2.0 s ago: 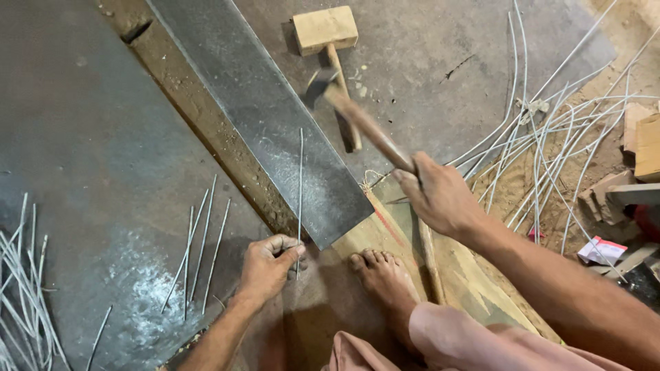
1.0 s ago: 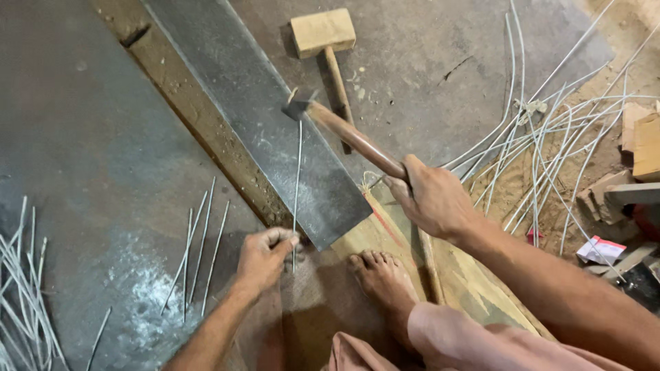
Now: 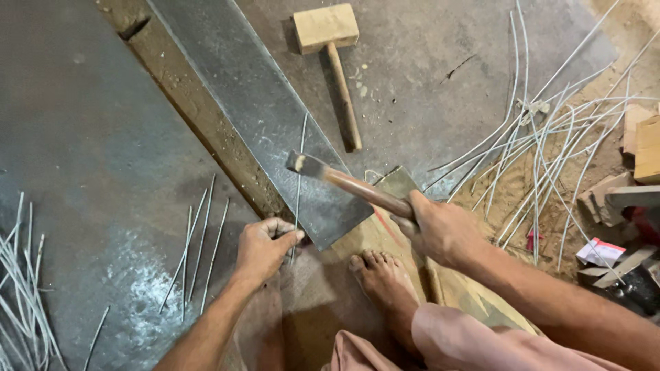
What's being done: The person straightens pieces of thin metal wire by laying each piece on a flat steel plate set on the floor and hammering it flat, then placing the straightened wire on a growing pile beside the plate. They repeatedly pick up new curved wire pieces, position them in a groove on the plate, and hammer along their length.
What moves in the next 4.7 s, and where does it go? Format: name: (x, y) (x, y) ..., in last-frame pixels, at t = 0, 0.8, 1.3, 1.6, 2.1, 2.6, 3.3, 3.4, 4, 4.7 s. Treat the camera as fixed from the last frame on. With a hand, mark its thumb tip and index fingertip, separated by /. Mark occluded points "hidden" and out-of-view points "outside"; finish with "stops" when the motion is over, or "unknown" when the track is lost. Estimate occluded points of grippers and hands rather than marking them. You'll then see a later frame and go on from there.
metal-headed hammer with wooden handle: (357, 188) (348, 143) (340, 169) (366, 184) (384, 179) (374, 157) (334, 132) (337, 130) (343, 142) (342, 137)
thin metal wire piece: (298, 189) (301, 197) (291, 170) (246, 186) (154, 233) stops
thin metal wire piece: (96, 338) (96, 338) (96, 338) (88, 348) (77, 360) (148, 187) (268, 170) (272, 164) (276, 155) (315, 177)
left hand: (300, 233)/(297, 232) (305, 239)/(299, 241) (299, 210)/(292, 213) (270, 223)/(262, 229) outside (186, 234)/(176, 221) (266, 212)/(262, 204) (262, 213)/(259, 207) (266, 203)/(263, 195) (267, 203)/(268, 202)
right hand: (401, 221)/(418, 211) (387, 177)/(408, 169) (382, 204)/(405, 194) (405, 218)/(415, 209) (403, 202)/(415, 203) (400, 199)/(409, 201) (367, 166)/(391, 160) (369, 168)/(393, 162) (380, 183)/(400, 176) (375, 192)/(385, 181)

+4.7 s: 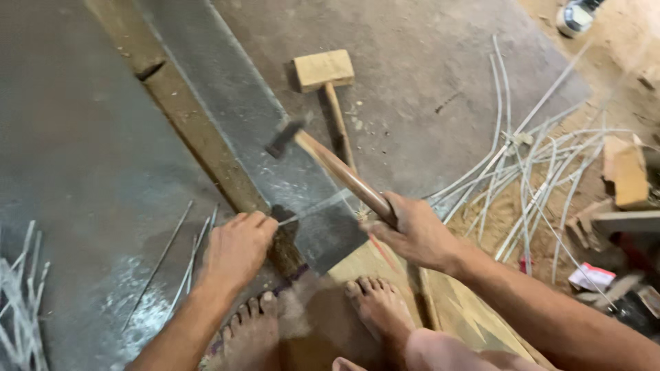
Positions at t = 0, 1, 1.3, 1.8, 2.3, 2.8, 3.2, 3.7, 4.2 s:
metal-headed hammer with wooden handle: (338, 171) (369, 154) (355, 195) (340, 218) (342, 175) (346, 170) (332, 156) (340, 150) (330, 159)
thin metal wire piece: (312, 209) (297, 209) (293, 206) (292, 206) (288, 217) stops
left hand: (266, 233)/(268, 231) (294, 256)/(295, 248) (288, 254)/(286, 248) (290, 253)/(285, 246) (287, 257)/(284, 252) (290, 267)/(286, 262) stops
right hand: (370, 222)/(379, 212) (367, 203)/(378, 208) (388, 239)/(403, 237) (371, 241)/(389, 232) (374, 213)/(394, 211) (379, 214)/(393, 208) (367, 196)/(389, 194) (370, 194)/(392, 195) (364, 192)/(384, 190)

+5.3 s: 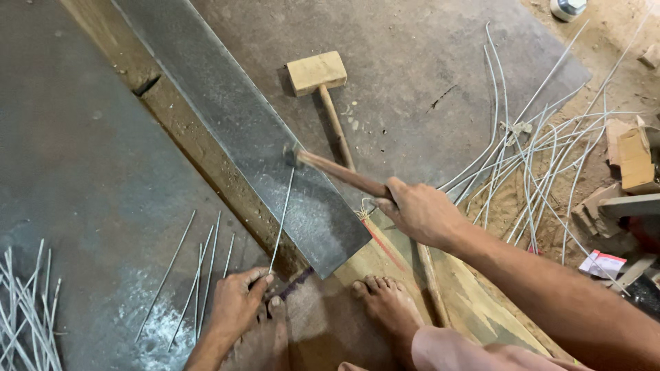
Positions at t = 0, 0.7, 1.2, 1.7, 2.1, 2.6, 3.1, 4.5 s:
metal-headed hammer with wooden handle: (343, 174) (344, 151) (343, 175) (342, 160) (344, 180) (337, 208) (350, 204) (374, 221)
thin metal wire piece: (283, 222) (277, 217) (276, 221) (278, 221) (284, 213) (292, 201) (301, 192) (167, 282)
left hand: (268, 279)/(267, 270) (259, 277)/(256, 270) (256, 280)/(255, 271) (260, 280)/(258, 270) (265, 270)/(265, 262) (274, 252)/(278, 247) (282, 241)/(285, 238) (155, 343)/(149, 342)
right hand: (377, 199)/(397, 193) (382, 195)/(402, 188) (379, 203)/(400, 195) (376, 197)/(391, 190) (381, 210)/(398, 200) (375, 234)/(394, 222) (386, 236)/(405, 225) (400, 251)/(413, 241)

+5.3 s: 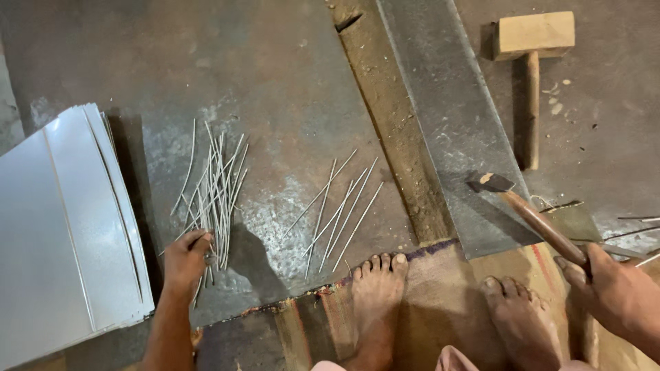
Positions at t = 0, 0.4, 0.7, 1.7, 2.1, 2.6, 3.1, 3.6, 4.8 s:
metal-headed hammer with wooden handle: (541, 227) (571, 195) (593, 181) (546, 187) (539, 186) (528, 205) (533, 161) (574, 140) (585, 159)
thin metal wire piece: (209, 201) (379, 171) (429, 180) (443, 182) (455, 172) (464, 166) (522, 240) (514, 221) (446, 204)
left hand: (213, 229)/(213, 226) (359, 212)/(356, 205) (397, 213)/(396, 206) (413, 205)/(418, 195) (418, 203)/(420, 198) (423, 196)/(425, 191) (488, 241)/(504, 225) (483, 265)/(483, 250) (425, 238)/(425, 233)
right hand: (566, 271)/(587, 265) (592, 247)/(601, 257) (616, 236)/(631, 245) (583, 237)/(615, 232) (584, 240)/(615, 237) (577, 245)/(596, 234) (535, 247)/(548, 239) (528, 221)/(543, 215) (622, 239)/(647, 240)

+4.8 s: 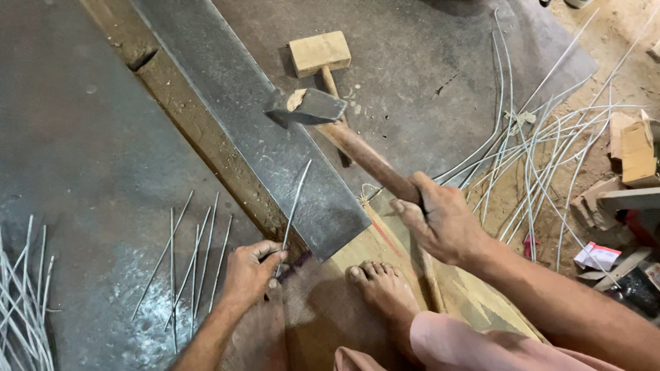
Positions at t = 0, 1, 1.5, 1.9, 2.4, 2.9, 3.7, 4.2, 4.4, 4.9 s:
metal-headed hammer with wooden handle: (361, 153) (363, 162) (360, 175) (367, 188) (364, 195) (363, 178) (358, 170) (338, 176) (350, 185) (353, 162)
thin metal wire piece: (292, 216) (280, 208) (280, 212) (288, 217) (288, 217) (289, 213) stops
left hand: (282, 255)/(283, 250) (264, 251)/(263, 243) (254, 252)/(253, 250) (252, 257)/(255, 255) (251, 263)/(255, 261) (273, 257)/(272, 250) (283, 246)/(285, 241) (286, 247)/(291, 247) (287, 249)/(292, 247) (288, 248)/(286, 242)
right hand: (400, 207)/(416, 202) (397, 206)/(415, 203) (398, 214)/(414, 209) (404, 227)/(416, 217) (403, 229)/(420, 219) (398, 222)/(415, 209) (392, 211)/(408, 199) (379, 211)/(398, 202) (382, 211)/(397, 199) (387, 200)/(405, 194)

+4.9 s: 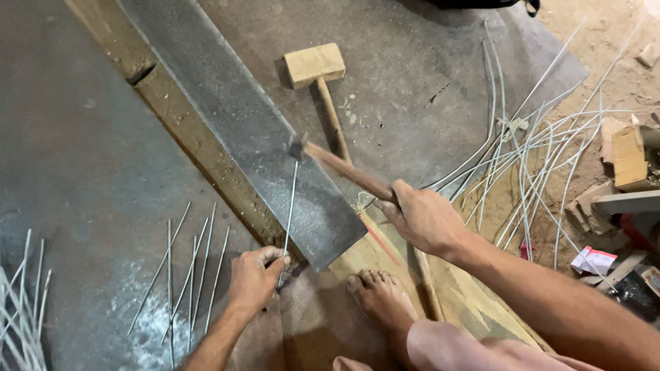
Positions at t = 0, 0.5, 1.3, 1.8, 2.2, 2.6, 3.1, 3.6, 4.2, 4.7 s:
metal-headed hammer with wooden handle: (349, 171) (349, 165) (345, 218) (344, 199) (378, 202) (383, 206) (385, 206) (382, 209) (379, 184) (376, 192)
thin metal wire piece: (290, 218) (291, 216) (291, 210) (290, 219) (226, 252) (200, 262) stops
thin metal wire piece: hidden hidden hidden hidden hidden hidden hidden (12, 323) (259, 212) (292, 220)
left hand: (286, 258)/(284, 252) (289, 253)/(291, 250) (290, 245)/(294, 245) (289, 253)/(293, 253) (220, 298)/(218, 291) (49, 345)/(26, 350) outside (31, 356)/(14, 357) (240, 257)/(236, 248) (262, 259)/(265, 251)
right hand: (383, 208)/(400, 202) (382, 208)/(398, 199) (384, 241)/(399, 227) (383, 231)/(399, 220) (405, 236)/(411, 224) (402, 235)/(414, 229) (402, 235)/(412, 228) (406, 241)/(420, 234) (404, 227)/(411, 225) (410, 235)/(422, 223)

